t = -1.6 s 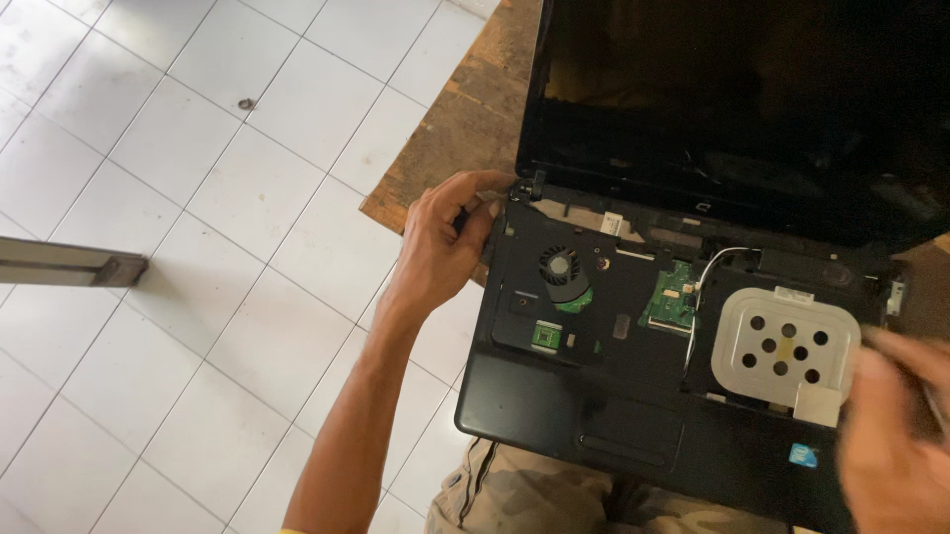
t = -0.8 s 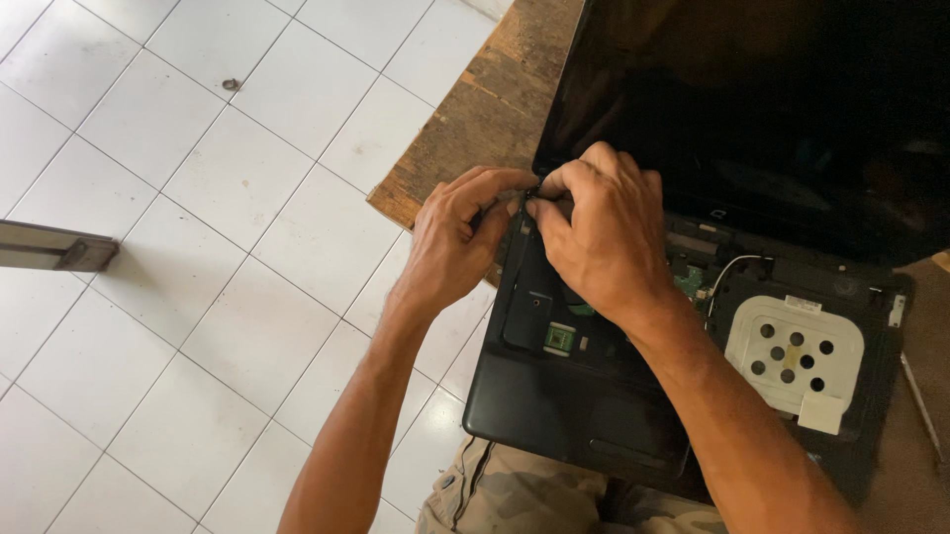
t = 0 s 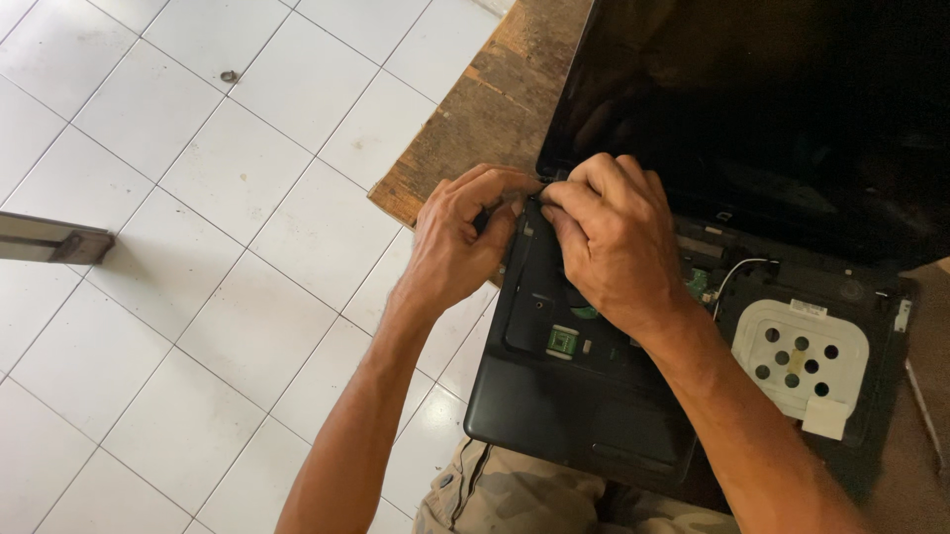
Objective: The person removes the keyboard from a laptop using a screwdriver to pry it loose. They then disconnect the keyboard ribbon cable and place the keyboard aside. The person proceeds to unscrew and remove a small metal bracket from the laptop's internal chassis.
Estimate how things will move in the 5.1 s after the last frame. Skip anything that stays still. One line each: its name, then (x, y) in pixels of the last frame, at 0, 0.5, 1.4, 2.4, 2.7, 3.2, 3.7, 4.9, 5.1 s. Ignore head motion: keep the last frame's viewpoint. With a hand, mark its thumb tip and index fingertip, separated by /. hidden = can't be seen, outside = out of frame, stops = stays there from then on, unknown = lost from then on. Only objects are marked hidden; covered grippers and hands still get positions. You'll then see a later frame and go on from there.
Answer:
left hand: (526, 197)/(539, 177) (536, 194)/(536, 183) (529, 200)/(533, 185) (528, 199)/(537, 188) (525, 205)/(532, 194) (531, 206)/(537, 190) (533, 205)/(536, 190) (521, 225)/(531, 181) (524, 221)/(535, 176)
right hand: (545, 206)/(544, 205) (545, 206)/(541, 208) (560, 211)/(550, 203) (535, 215)/(538, 226) (551, 209)/(542, 216) (561, 205)/(570, 204) (544, 207)/(566, 216) (548, 195)/(548, 188) (549, 213)/(550, 200)

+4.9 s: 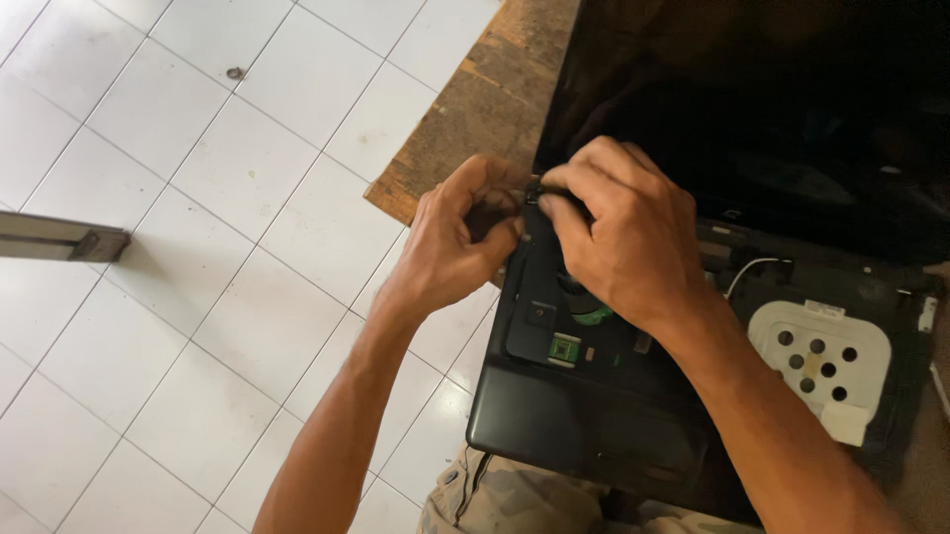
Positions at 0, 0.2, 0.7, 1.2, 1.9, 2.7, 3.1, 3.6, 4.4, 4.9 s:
left hand: (518, 226)/(528, 180) (521, 222)/(531, 175) (522, 219)/(530, 180) (523, 218)/(530, 184) (523, 202)/(529, 190) (527, 207)/(534, 185) (533, 205)/(536, 180) (531, 207)/(531, 183) (544, 214)/(548, 175) (544, 207)/(545, 170)
right hand: (546, 195)/(546, 187) (548, 213)/(548, 199) (548, 204)/(540, 204) (542, 205)/(539, 208) (547, 218)/(533, 222) (551, 201)/(547, 208) (556, 196)/(547, 199) (559, 202)/(548, 199) (571, 228)/(565, 217) (573, 199)/(562, 195)

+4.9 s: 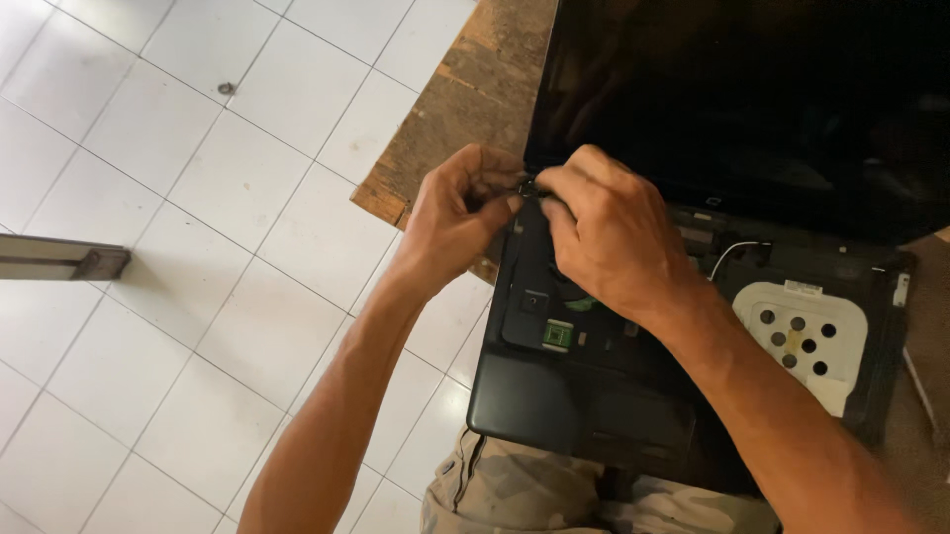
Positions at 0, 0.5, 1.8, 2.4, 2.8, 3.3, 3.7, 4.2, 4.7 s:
left hand: (522, 203)/(522, 168) (523, 214)/(524, 177) (522, 195)/(525, 169) (523, 203)/(528, 171) (520, 199)/(527, 172) (515, 203)/(524, 171) (517, 218)/(519, 174) (535, 254)/(537, 220) (534, 248)/(534, 196)
right hand: (548, 195)/(538, 191) (539, 196)/(524, 216) (557, 229)/(541, 206) (545, 199)/(533, 202) (547, 199)/(533, 201) (547, 190)/(548, 209) (533, 198)/(527, 225) (650, 278)/(646, 244) (642, 285)/(642, 262)

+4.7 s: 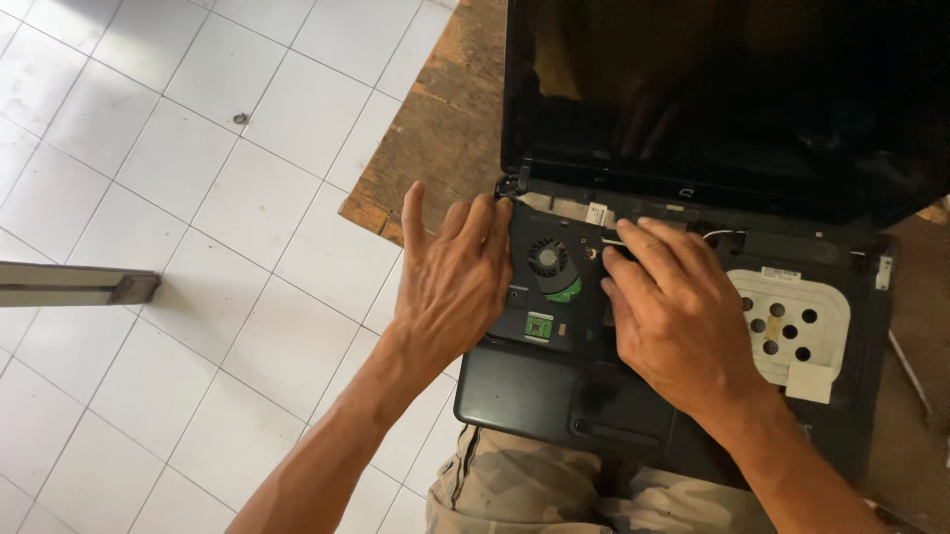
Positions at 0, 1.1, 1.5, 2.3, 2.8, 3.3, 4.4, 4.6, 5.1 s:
left hand: (507, 246)/(503, 196) (509, 202)/(502, 199) (487, 215)/(481, 186) (496, 210)/(502, 189) (494, 215)/(496, 179) (497, 226)/(493, 207) (498, 197)/(495, 197) (496, 201)/(492, 197) (486, 204)/(487, 199)
right hand: (612, 275)/(609, 253) (614, 280)/(612, 258) (612, 284)/(610, 255) (610, 285)/(609, 254) (595, 282)/(586, 244) (528, 188)/(550, 212) (521, 175)/(556, 193) (517, 174)/(551, 188) (520, 167)/(535, 191)

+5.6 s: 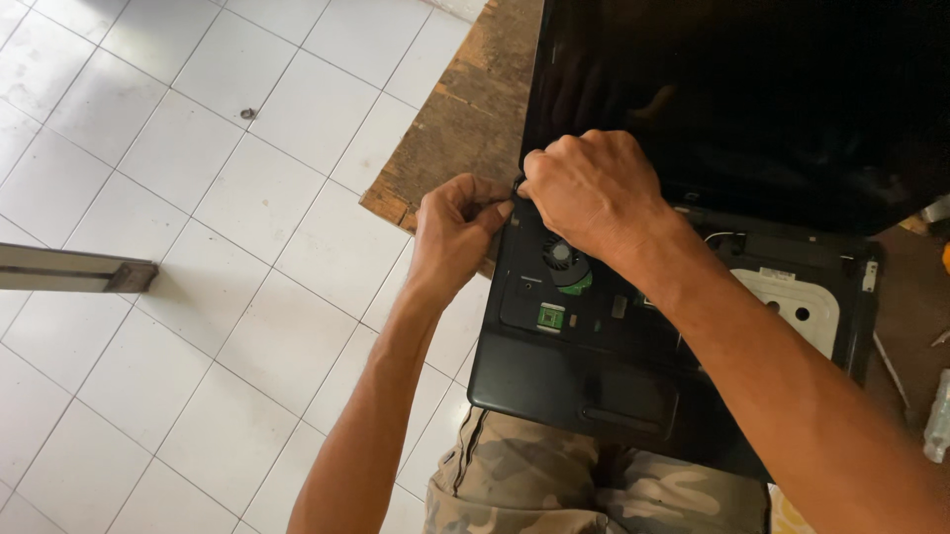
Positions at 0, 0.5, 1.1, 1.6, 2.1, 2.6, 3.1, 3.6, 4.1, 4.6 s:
left hand: (508, 207)/(507, 196) (509, 208)/(511, 198) (514, 214)/(518, 203) (509, 209)/(495, 176) (504, 213)/(492, 186) (522, 230)/(526, 197) (522, 220)/(527, 193) (525, 218)/(528, 200) (511, 208)/(511, 192) (500, 197)/(503, 199)
right hand: (545, 172)/(559, 199) (546, 178)/(552, 206) (544, 164)/(554, 183) (541, 180)/(546, 205) (507, 193)/(519, 190) (623, 251)/(628, 238) (624, 258)/(626, 243) (804, 341)/(805, 320) (892, 384)/(876, 373) (877, 384)/(871, 371)

